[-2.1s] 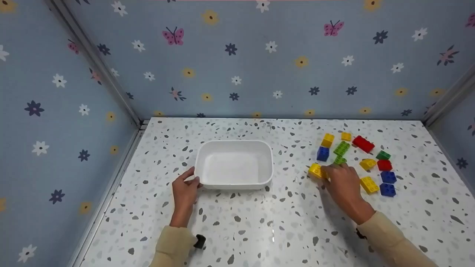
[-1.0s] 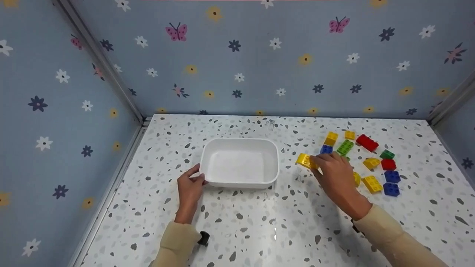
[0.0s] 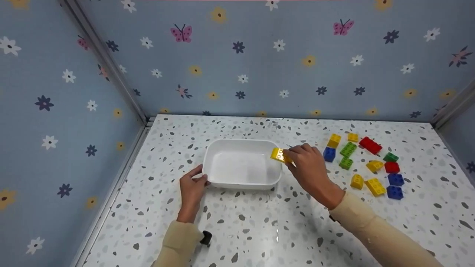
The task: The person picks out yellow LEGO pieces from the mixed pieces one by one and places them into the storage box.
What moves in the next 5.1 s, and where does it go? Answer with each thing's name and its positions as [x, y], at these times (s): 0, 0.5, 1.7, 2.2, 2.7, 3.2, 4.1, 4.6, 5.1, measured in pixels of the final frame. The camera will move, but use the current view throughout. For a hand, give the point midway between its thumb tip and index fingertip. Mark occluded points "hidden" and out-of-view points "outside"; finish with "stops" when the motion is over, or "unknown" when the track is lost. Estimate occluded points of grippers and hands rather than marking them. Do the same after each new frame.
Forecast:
long yellow LEGO brick: [281, 155] [270, 157] [253, 160] [246, 162] [241, 163] [237, 164] [231, 170] [231, 173] [231, 174]
right hand: [278, 155] [268, 157] [251, 157] [244, 159] [239, 159] [236, 158] [229, 162] stops

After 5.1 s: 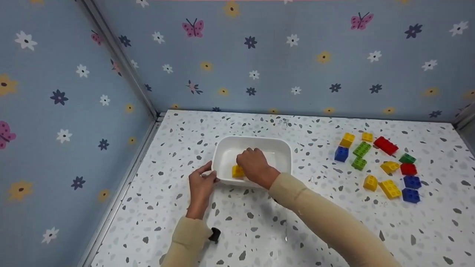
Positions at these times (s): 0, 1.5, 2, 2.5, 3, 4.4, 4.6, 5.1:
right hand: [236, 162] [242, 159] [259, 153] [274, 152] [290, 156] [323, 167] [329, 169] [342, 171]

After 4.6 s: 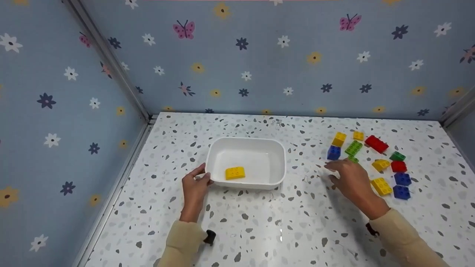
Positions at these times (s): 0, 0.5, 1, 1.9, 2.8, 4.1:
right hand: [322, 168] [334, 170] [343, 173] [352, 177] stops

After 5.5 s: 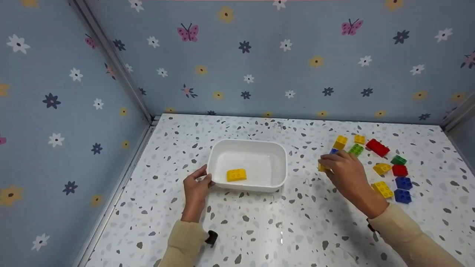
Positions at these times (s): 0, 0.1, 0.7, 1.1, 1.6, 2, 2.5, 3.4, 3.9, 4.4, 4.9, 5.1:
small yellow LEGO brick: [324, 166] [322, 166] [307, 163] [298, 161] [287, 159] [279, 161] [271, 165] [261, 171] [258, 176] [255, 179] stops
right hand: [315, 163] [314, 163] [300, 158] [289, 157] [279, 155] [272, 157] [264, 159] [253, 164] [250, 168] [248, 171] stops

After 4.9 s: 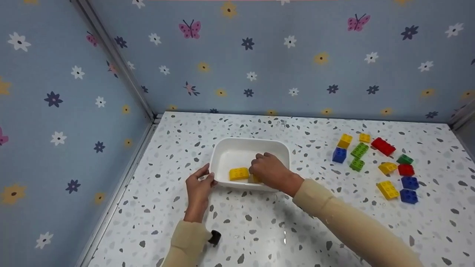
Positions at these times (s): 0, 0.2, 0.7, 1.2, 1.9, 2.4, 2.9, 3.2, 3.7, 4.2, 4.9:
right hand: [249, 170] [250, 170] [250, 171] [261, 167] [279, 164] [297, 166] [309, 168] [316, 170] [327, 172] [340, 172] [357, 174]

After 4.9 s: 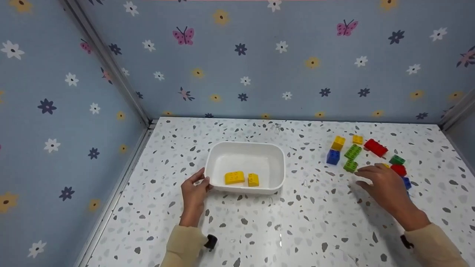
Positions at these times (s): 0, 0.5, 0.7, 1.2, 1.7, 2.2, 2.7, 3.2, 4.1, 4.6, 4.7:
long yellow LEGO brick: [381, 190] [381, 190] [381, 190] [381, 190] [381, 190] [381, 190] [381, 190] [382, 191] [375, 186] [367, 180] [364, 179]
right hand: [351, 175] [359, 177] [363, 179] [370, 183] [372, 188] [372, 190] [373, 191] [374, 191] [368, 187] [360, 181] [359, 180]

